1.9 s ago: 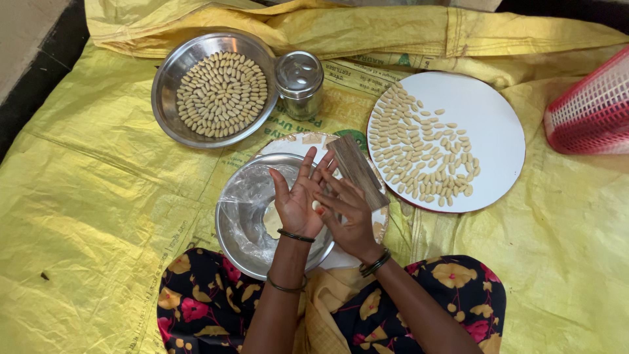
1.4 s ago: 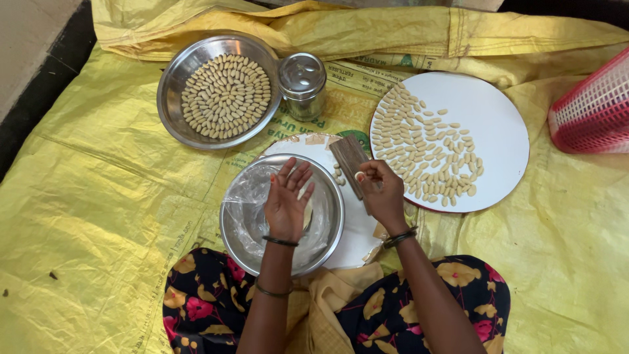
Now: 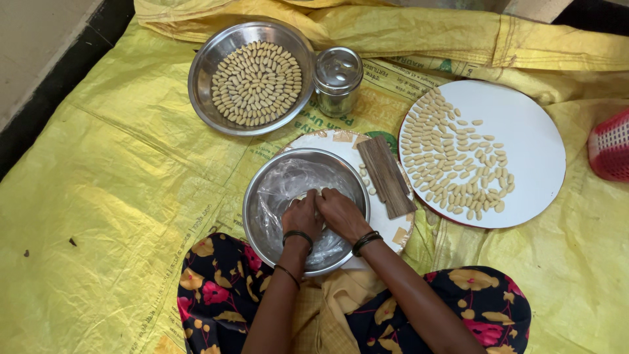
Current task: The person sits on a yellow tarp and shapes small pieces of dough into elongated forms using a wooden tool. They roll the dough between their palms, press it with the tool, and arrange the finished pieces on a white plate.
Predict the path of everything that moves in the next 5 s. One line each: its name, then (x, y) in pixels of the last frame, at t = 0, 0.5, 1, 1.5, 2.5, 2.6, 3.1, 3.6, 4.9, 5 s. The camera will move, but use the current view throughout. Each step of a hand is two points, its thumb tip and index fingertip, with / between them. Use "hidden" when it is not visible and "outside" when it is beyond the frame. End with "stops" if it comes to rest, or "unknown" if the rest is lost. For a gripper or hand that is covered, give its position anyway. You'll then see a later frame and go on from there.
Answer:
large lump of dough: (312, 200) (310, 199) (311, 199) (326, 211) hidden hidden (299, 220) stops
small dough piece: hidden hidden hidden (332, 189) (323, 198) (322, 200) hidden hidden hidden (340, 201)
left hand: (322, 214)/(315, 193) (322, 214)/(316, 194) (323, 205)/(319, 190) (328, 207)/(316, 195) (272, 177)/(320, 150) (272, 180)/(319, 152) (287, 177)/(335, 153) (284, 173)/(333, 147) (294, 168)/(344, 144) (297, 171)/(347, 147)
right hand: (325, 210)/(321, 201) (325, 209)/(322, 202) (325, 203)/(322, 200) (338, 183)/(331, 182) (333, 239)/(314, 209) (333, 229)/(321, 199) (337, 230)/(325, 199) (337, 232)/(325, 201) (349, 232)/(332, 200) (351, 222)/(341, 190)

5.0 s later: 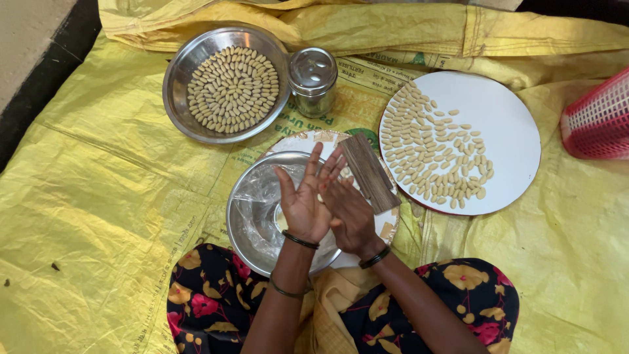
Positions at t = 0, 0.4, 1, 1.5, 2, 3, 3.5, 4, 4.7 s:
large lump of dough: (280, 218) (280, 218) (280, 218) (280, 218) (280, 218) (280, 218) (280, 218) (280, 218) (304, 213)
small dough piece: (320, 199) (319, 201) (321, 201) (321, 202) (320, 203) (323, 197) (343, 188) (359, 180) hidden
left hand: (274, 172)/(324, 144) (276, 170)/(324, 145) (269, 174)/(318, 144) (277, 170)/(327, 144) (273, 173)/(322, 145) (266, 169)/(317, 141) (271, 168)/(318, 142) (310, 187)/(310, 185) (314, 220)/(303, 190)
right hand: (332, 219)/(321, 187) (333, 226)/(327, 183) (333, 223)/(325, 191) (328, 238)/(316, 198) (330, 221)/(323, 186) (336, 221)/(326, 184) (319, 214)/(314, 191) (361, 180)/(360, 171) (314, 209)/(305, 196)

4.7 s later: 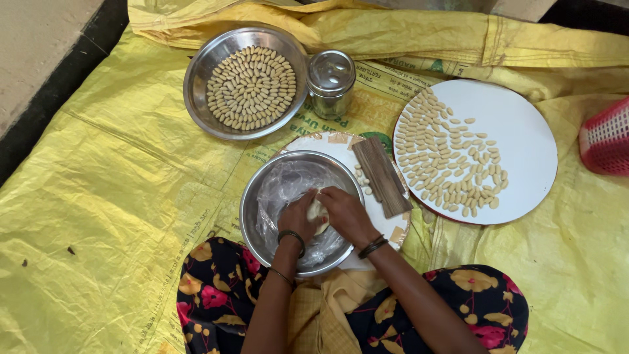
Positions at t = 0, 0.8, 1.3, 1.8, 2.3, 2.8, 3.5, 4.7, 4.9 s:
large lump of dough: (316, 210) (317, 210) (321, 213) (314, 204) (312, 210) (312, 210) (312, 210) (321, 208) (301, 217)
small dough piece: hidden hidden hidden (354, 175) (358, 175) (367, 176) (365, 177) (366, 175) (361, 184)
left hand: (325, 220)/(315, 190) (323, 213)/(314, 191) (322, 206)/(317, 193) (327, 210)/(329, 203) (385, 292)/(398, 273) (380, 228)/(381, 215) (358, 179)/(362, 182) (311, 205)/(312, 203) (332, 180)/(337, 177)
right hand: (325, 209)/(317, 195) (327, 211)/(322, 208) (327, 204)/(324, 203) (360, 179)/(359, 169) (365, 179)/(363, 171) (368, 179)/(367, 168) (363, 182)/(362, 170) (375, 172)/(367, 175) (363, 183)/(361, 180)

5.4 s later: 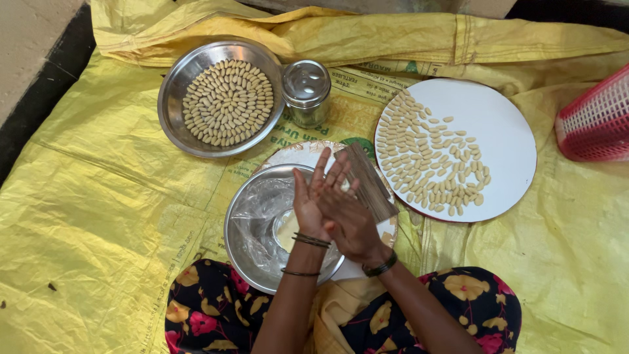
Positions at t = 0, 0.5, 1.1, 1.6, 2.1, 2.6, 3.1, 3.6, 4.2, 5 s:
steel bowl lined with plastic: (288, 229) (288, 229) (288, 229) (288, 229) (288, 229) (288, 229) (288, 229) (292, 229) (221, 210) (199, 208)
large lump of dough: (288, 231) (288, 231) (288, 231) (288, 231) (288, 231) (288, 231) (288, 231) (288, 231) (240, 213) (214, 211)
clear plastic sheet: (260, 219) (260, 219) (260, 219) (260, 219) (260, 219) (260, 219) (260, 219) (260, 219) (206, 205) (191, 200)
small dough piece: hidden hidden hidden hidden (323, 204) (346, 190) (364, 180) (379, 171) (367, 176) hidden
left hand: (291, 172)/(327, 150) (276, 171)/(318, 147) (276, 170)/(321, 144) (281, 170)/(328, 145) (277, 169)/(323, 144) (288, 169)/(334, 146) (291, 163)/(332, 143) (360, 241)/(334, 203) (275, 219)/(270, 205) (307, 217)/(295, 195)
right hand: (328, 218)/(318, 196) (328, 222)/(315, 201) (334, 228)/(309, 209) (332, 221)/(327, 188) (340, 225)/(320, 202) (339, 217)/(332, 185) (338, 214)/(327, 200) (381, 174)/(381, 166) (373, 179)/(367, 176) (363, 201)/(387, 190)

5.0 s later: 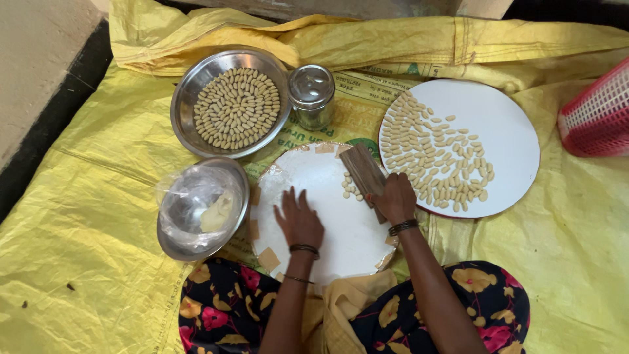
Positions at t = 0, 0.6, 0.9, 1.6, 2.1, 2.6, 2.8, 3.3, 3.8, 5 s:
grooved wooden board: (368, 180) (349, 184) (317, 200) (309, 182) (301, 175) (297, 172) (297, 168) (293, 158) (290, 155) (283, 155)
small dough piece: hidden hidden hidden (347, 194) (349, 190) (340, 191) (341, 195) (335, 196) (335, 187) hidden
left hand: (312, 212)/(299, 191) (310, 210)/(294, 198) (313, 212)/(298, 198) (331, 214)/(295, 193) (328, 214)/(297, 191) (328, 214)/(297, 189) (330, 211)/(300, 185) (328, 203)/(300, 174) stops
right hand: (367, 196)/(390, 185) (360, 189)/(360, 193) (331, 208)/(334, 212) (351, 197)/(345, 195) (349, 192)/(347, 193) (346, 192)/(341, 192) (342, 195)/(340, 196) (340, 198)/(337, 194) (335, 190)/(335, 188) (314, 177)/(317, 175)

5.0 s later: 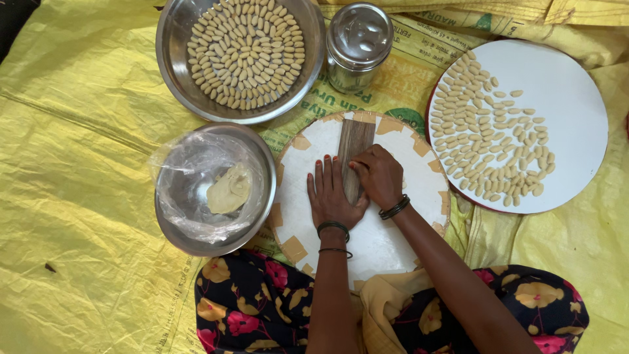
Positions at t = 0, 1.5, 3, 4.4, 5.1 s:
small dough piece: hidden (356, 156) (360, 141) (420, 146) hidden
right hand: (351, 164)/(354, 161) (351, 153)/(369, 151) (361, 132)/(375, 133) (423, 153)/(420, 143) (400, 160)/(394, 152)

